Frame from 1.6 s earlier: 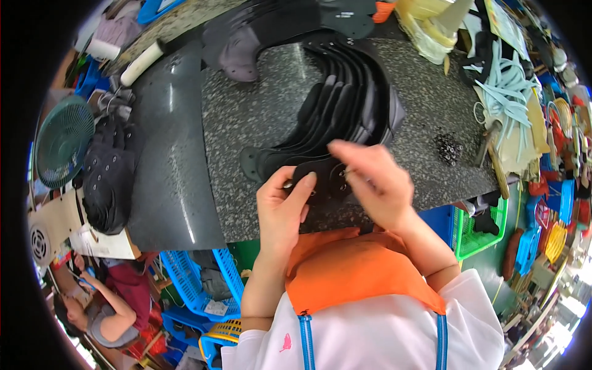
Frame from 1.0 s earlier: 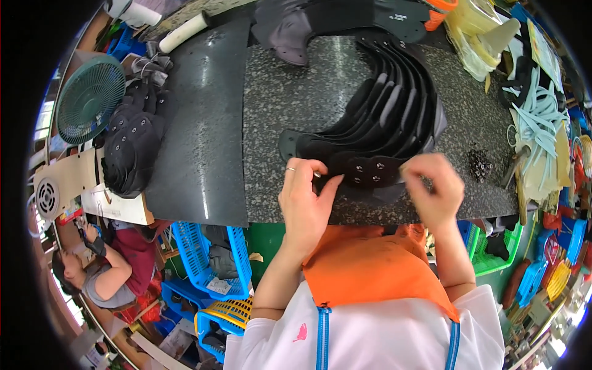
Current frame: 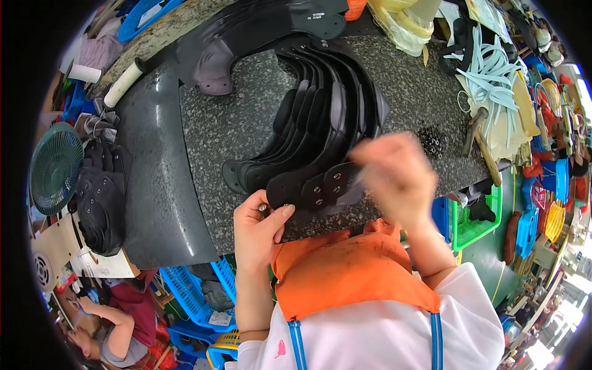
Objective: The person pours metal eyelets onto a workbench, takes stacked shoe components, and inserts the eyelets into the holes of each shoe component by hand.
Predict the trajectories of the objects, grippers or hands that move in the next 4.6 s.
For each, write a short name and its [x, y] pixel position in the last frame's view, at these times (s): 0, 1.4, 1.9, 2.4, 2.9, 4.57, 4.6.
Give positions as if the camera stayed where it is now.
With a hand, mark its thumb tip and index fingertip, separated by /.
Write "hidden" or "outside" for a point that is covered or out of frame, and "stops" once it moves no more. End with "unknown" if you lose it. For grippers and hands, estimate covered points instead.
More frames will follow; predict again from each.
stack of curved black shoe components: [335, 125] [335, 111] [331, 113] [333, 118] [327, 121] [345, 112] [344, 112]
small metal eyelet-setting tool: [263, 208] [277, 196] [255, 197] [255, 213] [253, 206] [269, 198] [272, 200]
left hand: [293, 205]/[286, 199] [310, 197]/[304, 186] [273, 192]/[257, 188] [285, 218]/[274, 196] [279, 200]/[271, 191] [292, 202]/[287, 181] [298, 202]/[292, 179]
right hand: [367, 172]/[356, 158] [320, 191]/[307, 182] [300, 195]/[290, 186] [288, 220]/[271, 212] [352, 180]/[340, 162] [351, 172]/[347, 164] [324, 196]/[316, 189]

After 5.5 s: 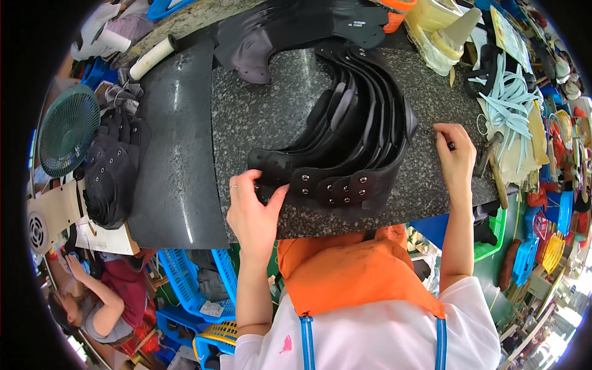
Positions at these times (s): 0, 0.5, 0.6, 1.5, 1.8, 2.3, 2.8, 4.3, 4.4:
stack of curved black shoe components: [359, 128] [357, 122] [362, 120] [365, 116] [366, 116] [363, 118] [363, 135] [368, 120] [374, 116]
left hand: [281, 185]/[258, 175] [290, 193]/[277, 197] [300, 201]/[293, 187] [314, 199]/[309, 179] [314, 198]/[309, 181] [303, 179]/[300, 174] [284, 189]/[264, 177] [318, 200]/[309, 191] [321, 201]/[315, 185]
right hand: [439, 135]/[438, 129] [339, 200]/[340, 194] [316, 199]/[308, 192] [320, 190]/[316, 180] [325, 188]/[305, 176] [327, 176]/[332, 177] [446, 140]/[451, 128] [317, 191]/[314, 184] [316, 188]/[311, 180]

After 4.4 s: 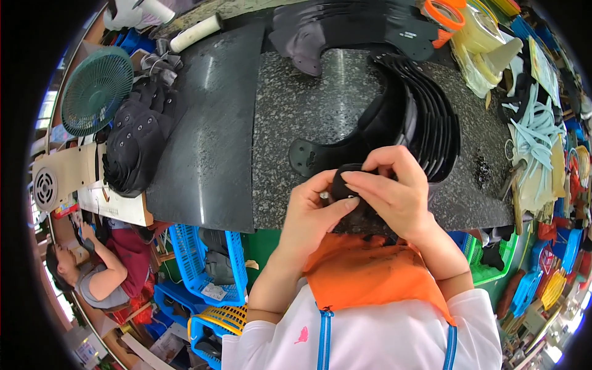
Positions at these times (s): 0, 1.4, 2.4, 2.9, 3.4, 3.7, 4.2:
stack of curved black shoe components: [418, 125] [414, 130] [419, 133] [419, 147] [376, 16] [358, 28] [358, 28]
thin stack of flat black and gray shoe components: [352, 33] [352, 33] [352, 33] [352, 33] [378, 56] [396, 73] [405, 113]
small metal eyelet-setting tool: [324, 195] [300, 203] [300, 187] hidden hidden hidden [289, 180]
left hand: [357, 198]/[352, 182] [332, 210]/[330, 191] [326, 178]/[326, 179] [410, 183]/[415, 127] [345, 58]/[377, 30] [378, 107]/[413, 89] [298, 186]/[308, 159]
right hand: [355, 185]/[353, 176] [343, 205]/[330, 193] [410, 178]/[402, 152] [429, 179]/[441, 152] [378, 69]/[382, 57] [465, 166]/[474, 148] [513, 162]/[515, 152]

